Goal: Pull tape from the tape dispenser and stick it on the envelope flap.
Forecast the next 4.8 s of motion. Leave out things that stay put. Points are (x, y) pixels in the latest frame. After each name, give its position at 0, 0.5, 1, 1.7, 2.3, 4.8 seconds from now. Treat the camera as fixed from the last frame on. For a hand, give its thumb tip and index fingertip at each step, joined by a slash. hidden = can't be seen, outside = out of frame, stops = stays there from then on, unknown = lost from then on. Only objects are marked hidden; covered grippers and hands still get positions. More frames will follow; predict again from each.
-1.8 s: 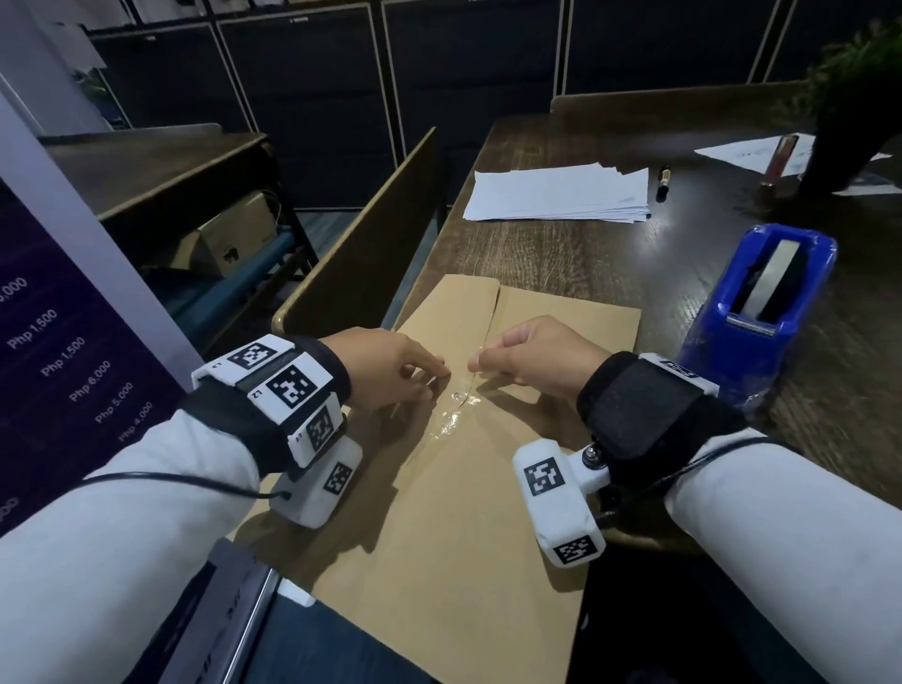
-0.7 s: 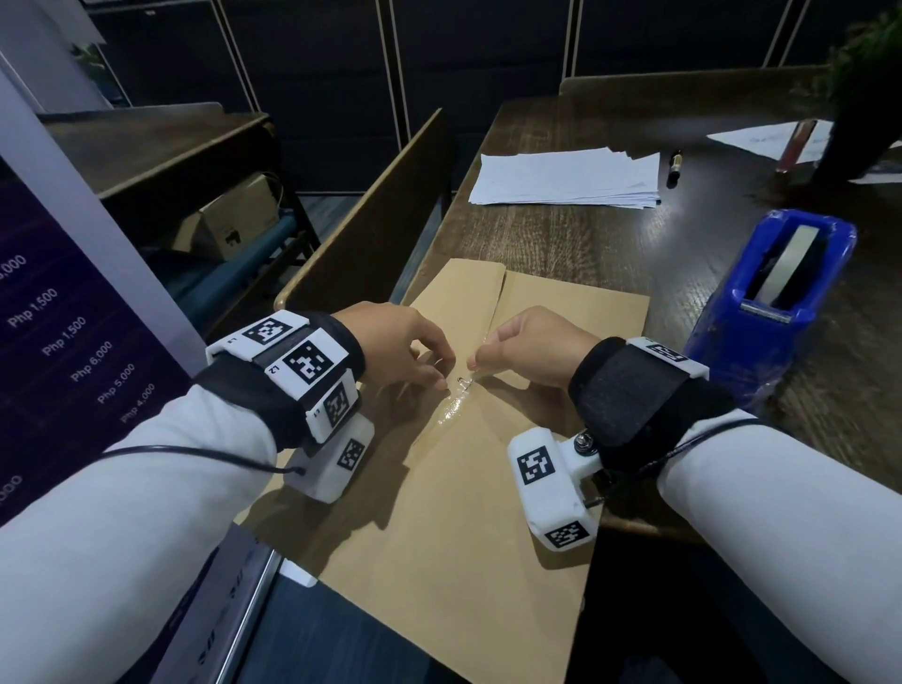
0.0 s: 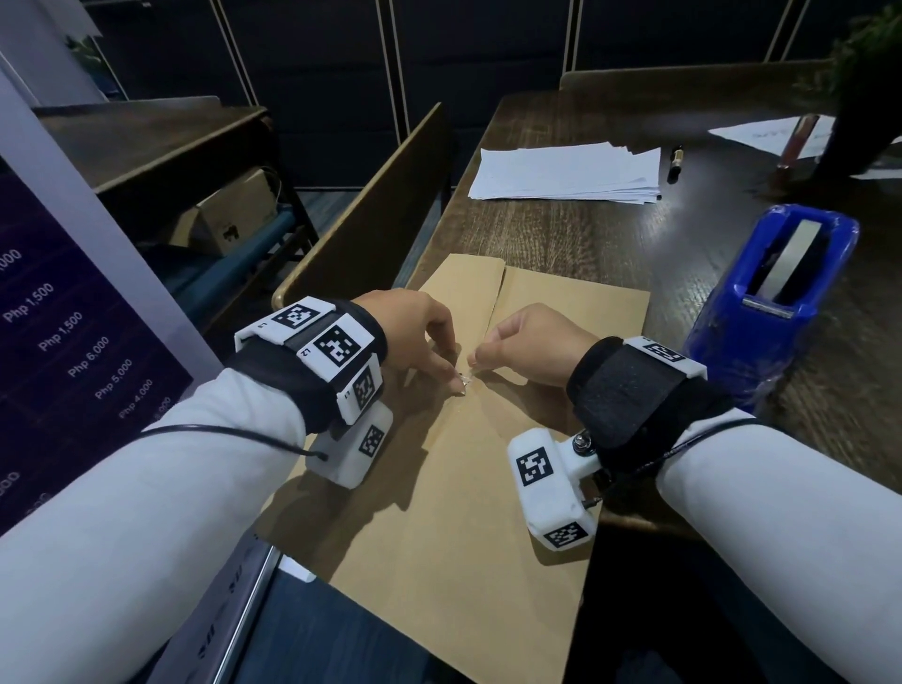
left hand: (463, 386)/(455, 353) (468, 394)/(459, 348) (466, 394)/(460, 347) (466, 392)/(459, 346) (469, 392)/(460, 348) (447, 414)/(465, 404)
right hand: (470, 355)/(481, 366) (466, 354)/(471, 365) (476, 359)/(481, 365) (466, 363)/(474, 366) (466, 364)/(494, 340) (525, 391)/(509, 361)

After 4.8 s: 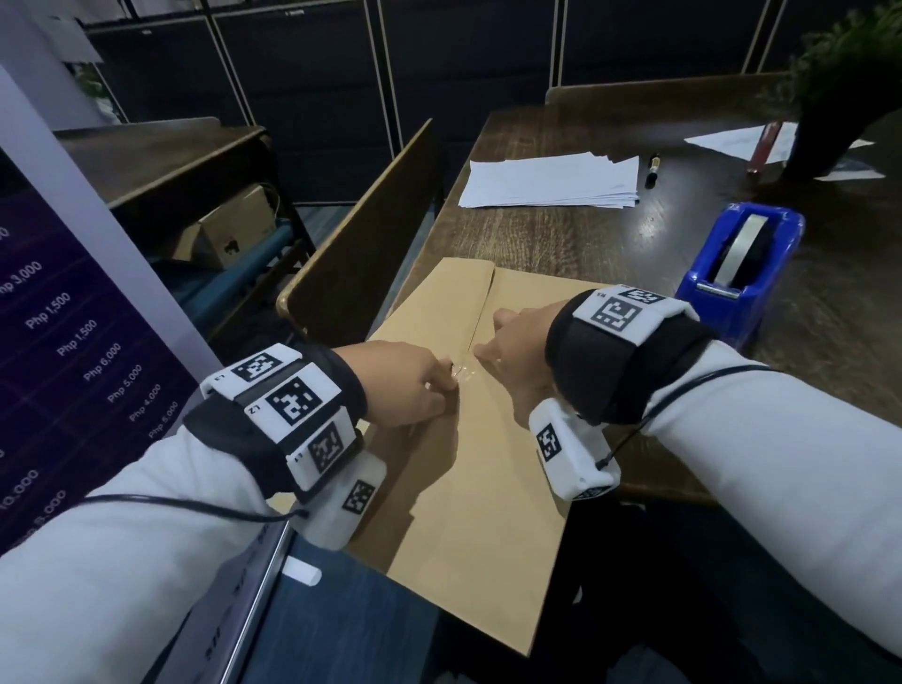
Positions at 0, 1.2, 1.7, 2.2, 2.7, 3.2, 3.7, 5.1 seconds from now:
large brown envelope: (451, 426) (452, 424) (452, 425) (444, 430) (442, 430) (460, 398) stops
left hand: (440, 397)/(457, 390) (462, 399)/(456, 392) (457, 398)/(458, 388) (433, 383)/(470, 378) (433, 380)/(452, 389) (594, 234)/(599, 242) (712, 255)/(705, 293) (712, 291)/(729, 306)
right hand: (510, 375)/(496, 350) (494, 378)/(490, 369) unknown

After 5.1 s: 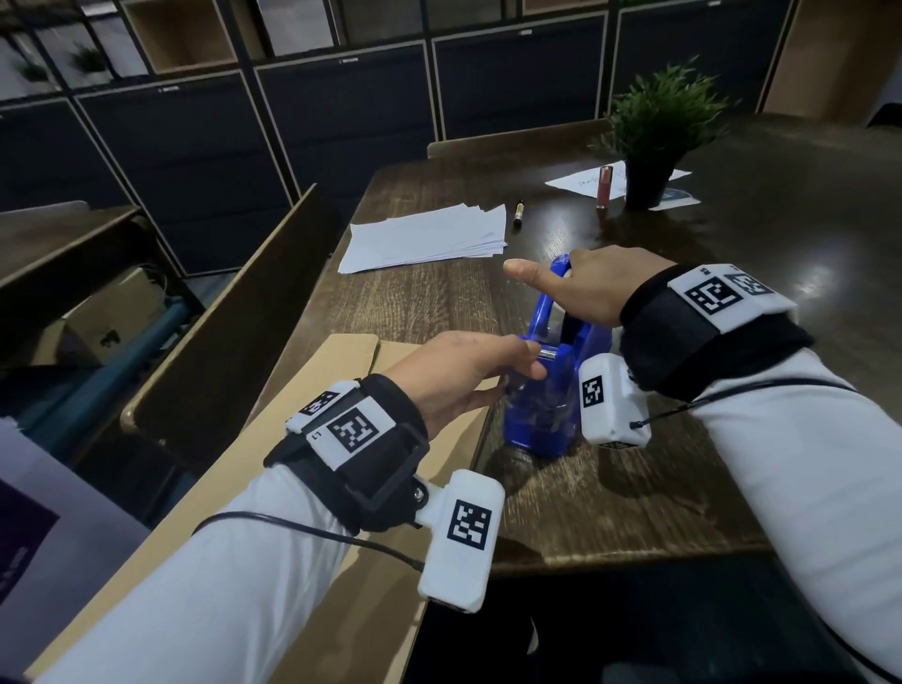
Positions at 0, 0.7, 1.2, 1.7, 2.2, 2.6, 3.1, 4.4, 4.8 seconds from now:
large brown envelope: (303, 501) (303, 501) (303, 501) (303, 501) (303, 501) (303, 501) (281, 512) (265, 532) (268, 530)
clear tape strip: (541, 351) (530, 361) (503, 361) (386, 313) (335, 330) (323, 319) (327, 413) (323, 457) (327, 456)
left hand: (534, 353)/(543, 369) (533, 367)/(525, 396) (511, 367)/(513, 399) (348, 325)/(389, 336) (303, 360)/(346, 349) (297, 384)/(323, 375) (312, 484)/(318, 416) (307, 472)/(315, 427) (323, 448)/(311, 425)
right hand: (506, 264)/(572, 292) (507, 269)/(578, 283) (502, 268)/(567, 284) (407, 290)/(422, 308) (332, 305)/(332, 322) (320, 290)/(326, 308) (326, 387)/(334, 389) (323, 427)/(328, 429) (326, 426)/(328, 430)

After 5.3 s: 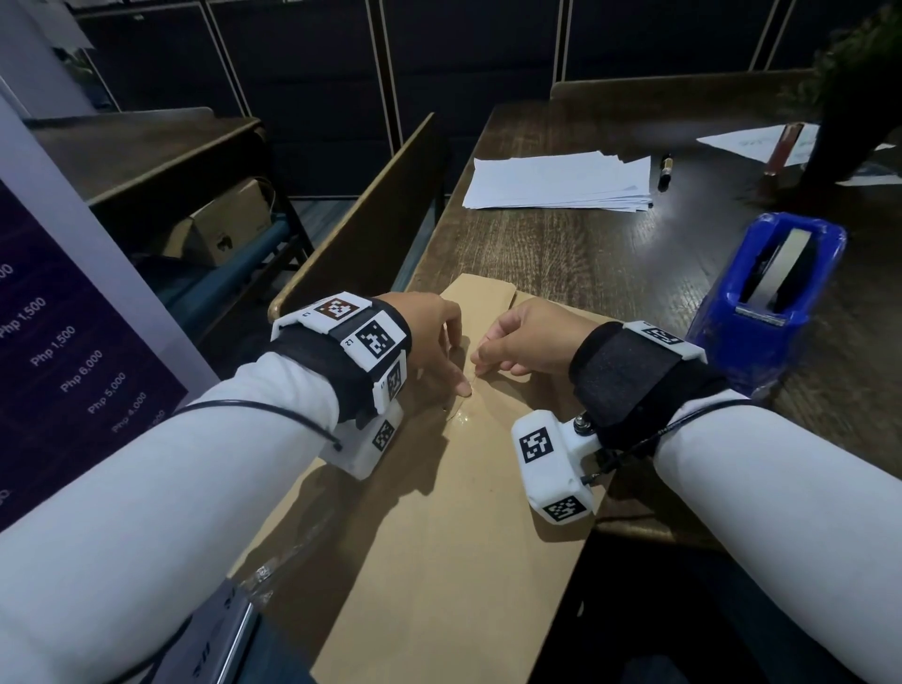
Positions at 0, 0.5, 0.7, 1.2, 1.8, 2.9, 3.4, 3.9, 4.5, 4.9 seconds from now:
left hand: (472, 396)/(456, 345) (471, 395)/(460, 342) (470, 393)/(460, 341) (469, 393)/(460, 339) (469, 397)/(460, 343) (472, 373)/(456, 341) (477, 392)/(457, 335) (469, 397)/(464, 339) (469, 397)/(464, 338) (452, 361)/(460, 331)
right hand: (472, 358)/(475, 366) (473, 360)/(482, 361) (473, 360)/(483, 360) (475, 362)/(483, 361) (477, 354)/(502, 349) (480, 343)/(511, 324) (460, 379)/(512, 331) unknown

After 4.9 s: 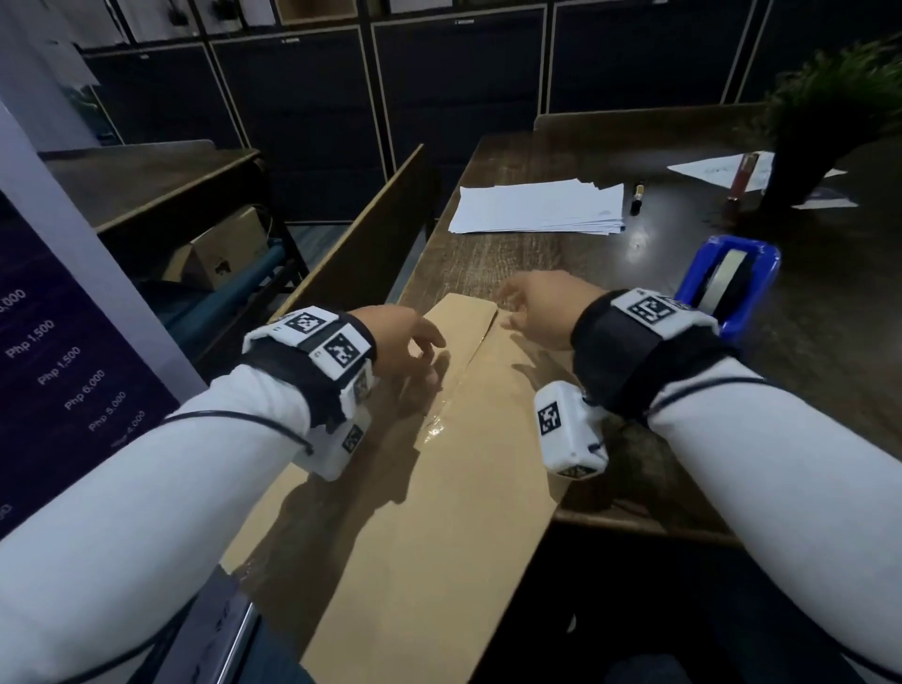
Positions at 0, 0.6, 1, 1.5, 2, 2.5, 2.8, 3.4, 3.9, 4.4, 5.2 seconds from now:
large brown envelope: (413, 457) (457, 438) stops
clear tape strip: hidden hidden hidden hidden (726, 302) (710, 324) (704, 328) (691, 333) (673, 334) (565, 275) (499, 260)
left hand: (434, 372)/(442, 345) (605, 275)/(589, 283) (692, 269)/(671, 314) (725, 290)/(721, 319) (705, 318)/(718, 332) (689, 341)/(710, 349) (690, 340)/(706, 359) (686, 348)/(678, 364) (678, 348)/(667, 371) (531, 250)/(568, 297) (452, 235)/(506, 265)
right hand: (504, 319)/(504, 292) (649, 247)/(678, 259) (696, 224)/(736, 282) (690, 227)/(735, 293) (694, 216)/(746, 283) (686, 220)/(743, 288) (683, 221)/(746, 287) (683, 223)/(744, 290) (688, 217)/(743, 294) (607, 236)/(614, 252) (500, 242)/(504, 254)

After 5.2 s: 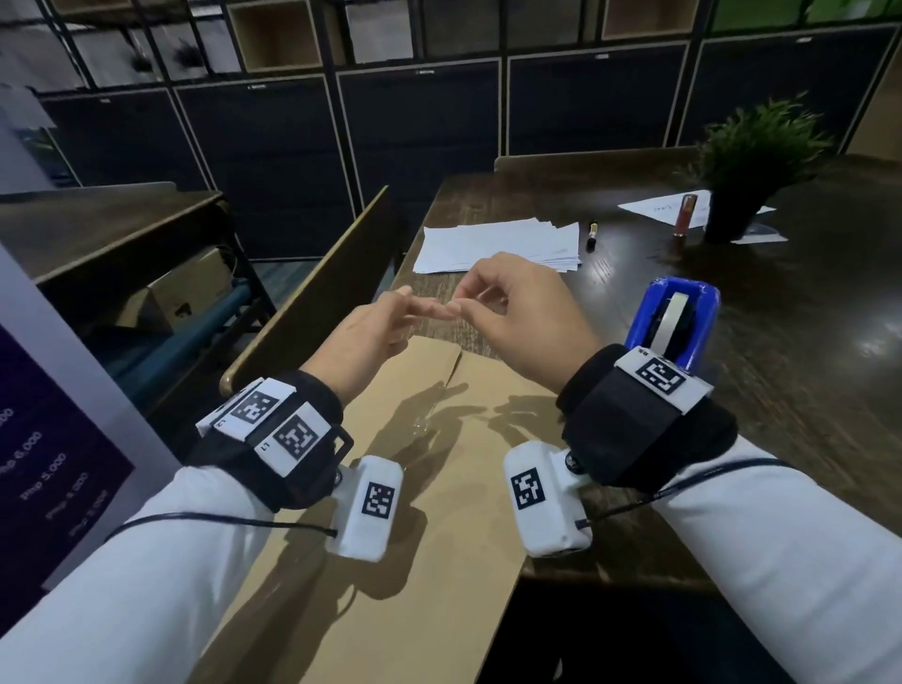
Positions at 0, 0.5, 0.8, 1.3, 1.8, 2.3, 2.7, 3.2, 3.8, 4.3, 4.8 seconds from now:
large brown envelope: (390, 494) (379, 496) (380, 501) (374, 511) stops
clear tape strip: (454, 312) (453, 348) (448, 377) (432, 409) stops
left hand: (406, 288)/(461, 315) (409, 398)/(420, 397) (399, 435)/(415, 402) (407, 433)/(419, 410) (408, 432)/(417, 412) (410, 429)/(415, 410) (415, 420)/(414, 408) (431, 441)/(415, 405) (429, 439)/(414, 390) stops
right hand: (454, 294)/(458, 306) (463, 324)/(473, 341) (448, 354)/(456, 369) (435, 394)/(445, 403) (427, 398)/(441, 401) (426, 400)/(438, 402) (428, 399)/(437, 404) (432, 398)/(443, 400) (427, 411)/(441, 407) (428, 413)/(445, 399) (426, 405)/(463, 397)

